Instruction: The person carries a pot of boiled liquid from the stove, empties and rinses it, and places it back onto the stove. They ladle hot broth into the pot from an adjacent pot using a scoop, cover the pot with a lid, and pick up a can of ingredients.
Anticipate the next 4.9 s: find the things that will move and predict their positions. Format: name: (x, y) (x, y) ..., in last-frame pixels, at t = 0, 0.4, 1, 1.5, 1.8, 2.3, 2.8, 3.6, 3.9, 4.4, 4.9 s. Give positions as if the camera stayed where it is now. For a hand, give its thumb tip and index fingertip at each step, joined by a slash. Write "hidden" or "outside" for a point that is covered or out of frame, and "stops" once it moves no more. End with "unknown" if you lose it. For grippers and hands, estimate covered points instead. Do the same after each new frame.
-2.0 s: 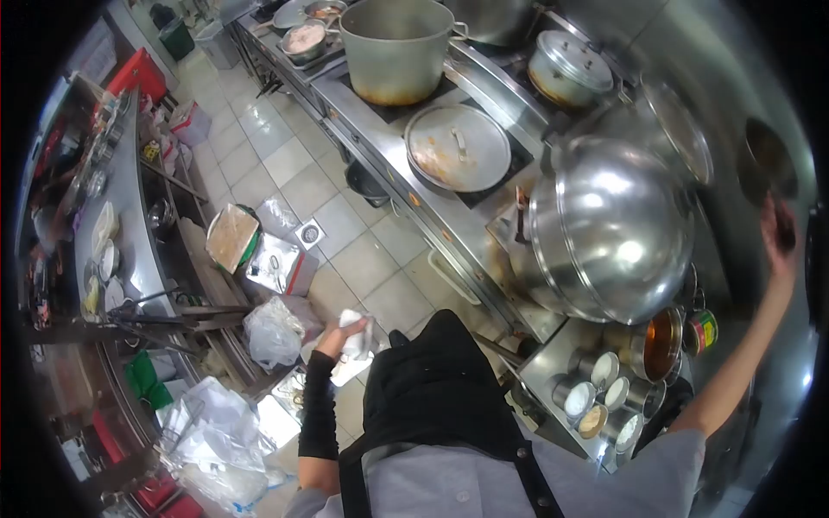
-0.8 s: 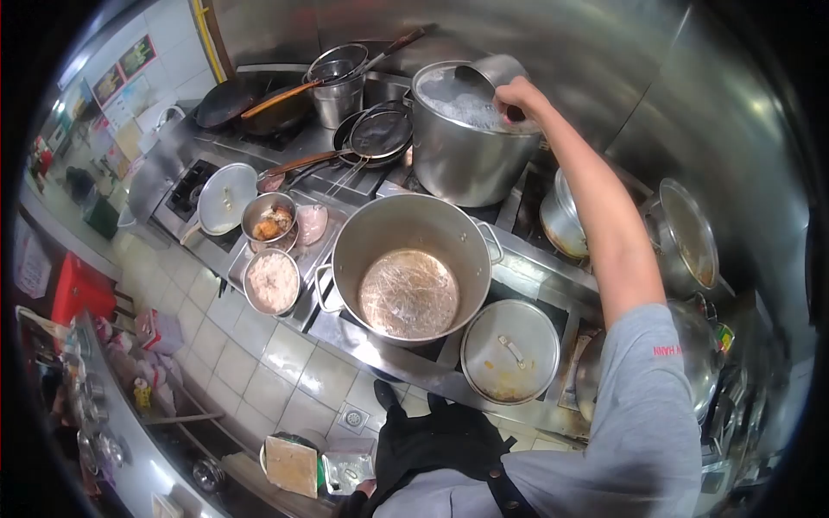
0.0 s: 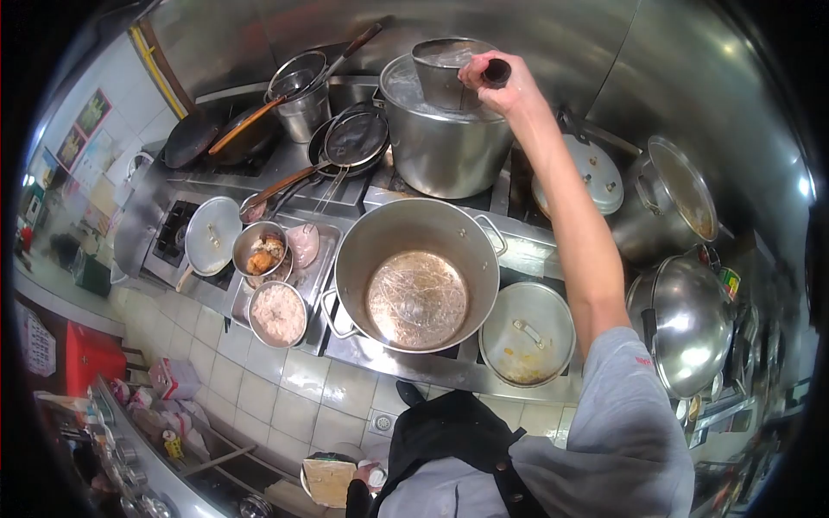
metal water scoop with handle: (453, 73) (480, 82) (524, 241) (483, 267) (481, 260) (469, 263) (452, 236) (467, 80) (469, 53) (459, 83) (480, 71)
white cloth: (377, 479) (388, 478) (408, 500) (392, 505) (383, 511) (338, 482) (320, 315) (371, 359) (394, 354) (386, 354) (372, 429)
left hand: (381, 476)/(380, 461) (389, 472)/(392, 466) (416, 500)/(415, 489) (389, 496)/(390, 492) (382, 504)/(383, 499) (330, 474)/(335, 472) (306, 295)/(315, 306) (361, 353)/(357, 352) (383, 348)/(374, 344) (372, 344)/(367, 340) (351, 425)/(359, 417)
right hand: (483, 56)/(485, 60) (534, 66)/(503, 76) (596, 238)/(576, 250) (532, 291)/(537, 292) (517, 301)/(520, 300) (498, 320)/(503, 321) (498, 338)/(504, 325) (523, 92)/(529, 110) (496, 82)/(501, 81) (477, 93)/(479, 89) (512, 56)/(508, 60)

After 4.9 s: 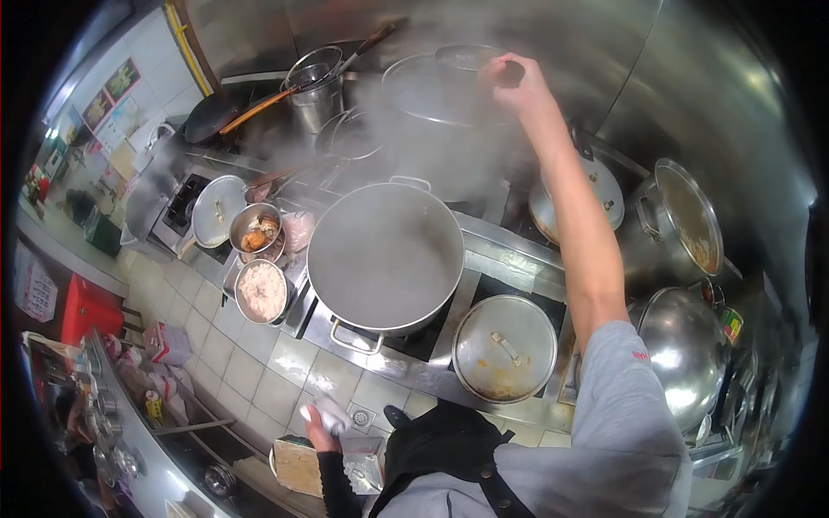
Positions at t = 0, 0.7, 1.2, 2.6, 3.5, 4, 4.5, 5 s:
metal water scoop with handle: (466, 73) (489, 149) (449, 215) (447, 97) (471, 70) (485, 149) (457, 170) (422, 147)
white cloth: (329, 414) (349, 460) (358, 480) (375, 494) (371, 492) (360, 481) (360, 482) (368, 475)
left hand: (309, 407)/(319, 401) (366, 474)/(369, 471) (360, 475)/(360, 469) (372, 477)/(378, 477) (371, 483)/(373, 481) (361, 475)/(362, 469) (361, 477)/(364, 474) (373, 470)/(373, 464)
right hand: (500, 59)/(497, 63) (565, 166)/(552, 176) (483, 282)/(489, 284) (479, 107)/(483, 110) (513, 51)/(511, 54) (570, 178)/(554, 184) (517, 263)/(509, 238) (486, 281)/(503, 215)

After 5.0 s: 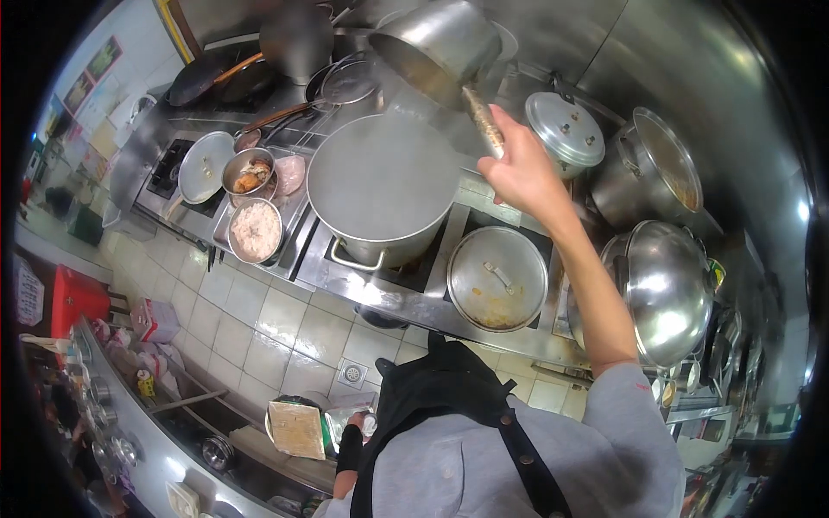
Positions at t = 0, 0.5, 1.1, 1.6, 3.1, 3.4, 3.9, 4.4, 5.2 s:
metal water scoop with handle: (435, 52) outside (443, 37) (437, 31) (426, 109) (418, 113) (460, 95) (605, 74) (684, 134)
white cloth: (368, 423) (370, 426) (372, 432) (368, 423) hidden (281, 423) (352, 434) hidden hidden
left hand: (373, 418)/(372, 411) (377, 427)/(370, 413) (371, 421)/(373, 420) (367, 419)/(365, 415) (261, 514)/outside (279, 441)/(299, 414) (352, 426)/(356, 426) (358, 420)/(361, 412) (357, 398)/(363, 396)
right hand: (493, 160)/(503, 110) (498, 27)/(493, 30) (473, 47)/(472, 50) (457, 16)/(455, 16) (483, 165)/(485, 156) (467, 192)/(473, 162) (479, 202)/(479, 181) (615, 150)/(602, 143) (688, 156)/(691, 159)

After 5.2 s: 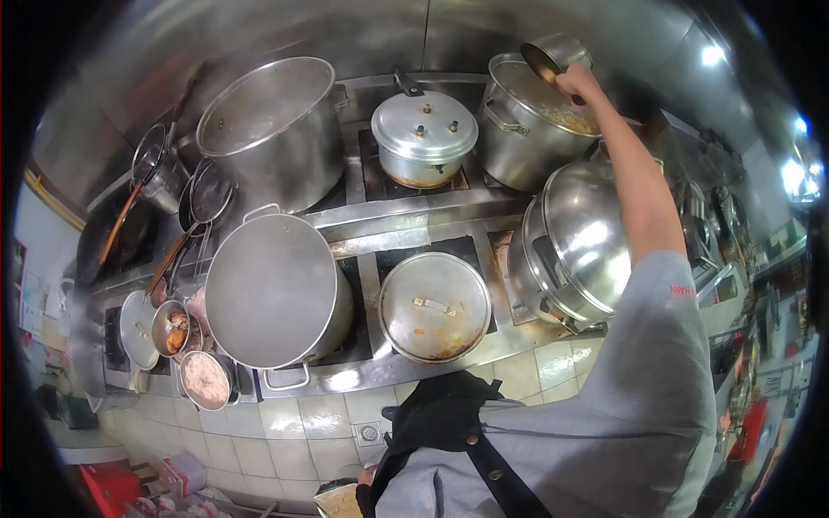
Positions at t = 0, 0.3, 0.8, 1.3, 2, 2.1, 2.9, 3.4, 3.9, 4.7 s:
metal water scoop with handle: (552, 62) (543, 71) (536, 74) (549, 71) (466, 149) (414, 181) (250, 225) (283, 188) (556, 44) (535, 78)
left hand: (376, 466)/(380, 461) (378, 466)/(381, 461) (380, 464)/(382, 459) (383, 473)/(384, 468) (385, 487)/(385, 481) (385, 489)/(385, 483) unknown
right hand: (566, 84)/(571, 84) (560, 96)/(563, 97) (547, 76)/(548, 76) (573, 55)/(570, 59) (566, 185)/(523, 186) (526, 221)/(482, 217) (330, 305)/(331, 256) (334, 228)/(337, 237) (575, 80)/(578, 82) (546, 93)/(548, 90)

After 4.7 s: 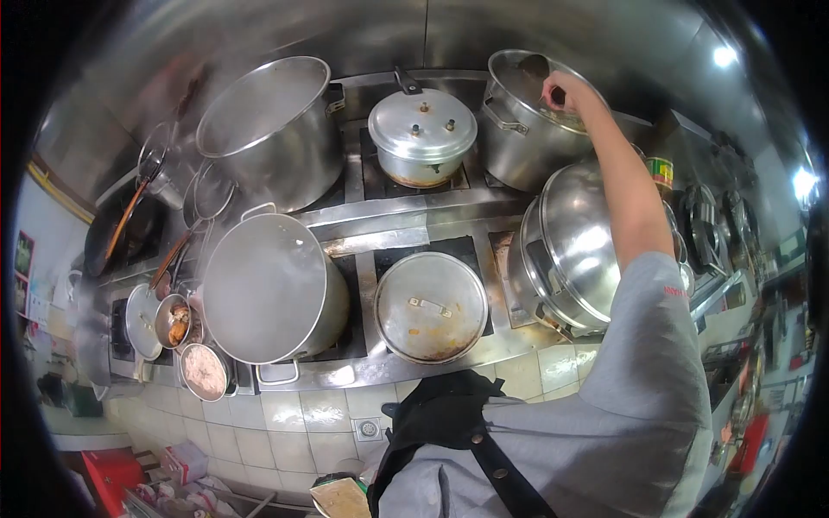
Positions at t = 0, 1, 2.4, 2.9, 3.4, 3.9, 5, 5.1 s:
metal water scoop with handle: (534, 75) (540, 74) (215, 263) (271, 221) (343, 223) (415, 254) (742, 415) (743, 413)
white cloth: hidden (385, 487) (389, 488) (384, 486) hidden hidden (543, 390) (596, 376)
right hand: (545, 90)/(548, 87) (616, 88)/(578, 87) (301, 346)/(300, 300) (336, 298)/(325, 279) (389, 324)/(385, 311) (417, 352)/(411, 339) (725, 425)/(725, 423) (727, 422)/(727, 420)

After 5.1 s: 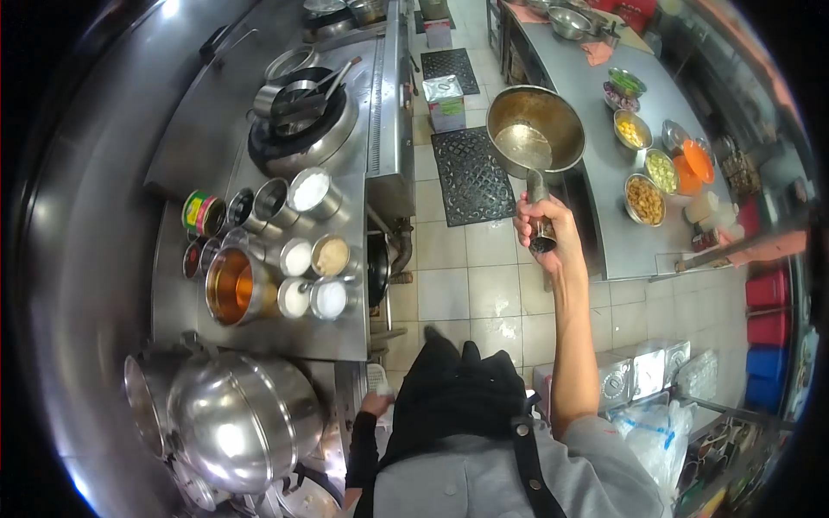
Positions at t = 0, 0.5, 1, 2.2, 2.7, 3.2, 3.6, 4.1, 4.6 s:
metal water scoop with handle: (535, 132) (498, 13) (491, 7) (405, 0) (312, 10) (289, 53) (287, 45) (287, 27) (268, 41)
white cloth: (385, 392) (447, 175) (447, 96) hidden (422, 109) (487, 84) (497, 74) (512, 87) (545, 182)
left hand: (392, 401)/(388, 398) (458, 173)/(453, 176) (447, 89)/(443, 95) (425, 84)/(417, 97) (426, 100)/(424, 116) (481, 77)/(488, 86) (488, 75)/(494, 77) (505, 90)/(506, 91) (533, 179)/(539, 188)
right hand: (529, 207)/(527, 198) (510, 46)/(507, 47) (500, 26)/(499, 28) outside/(420, 3) (337, 13)/(335, 14) (299, 57)/(301, 58) (298, 39)/(297, 43) (301, 19)/(297, 26) (275, 28)/(272, 38)

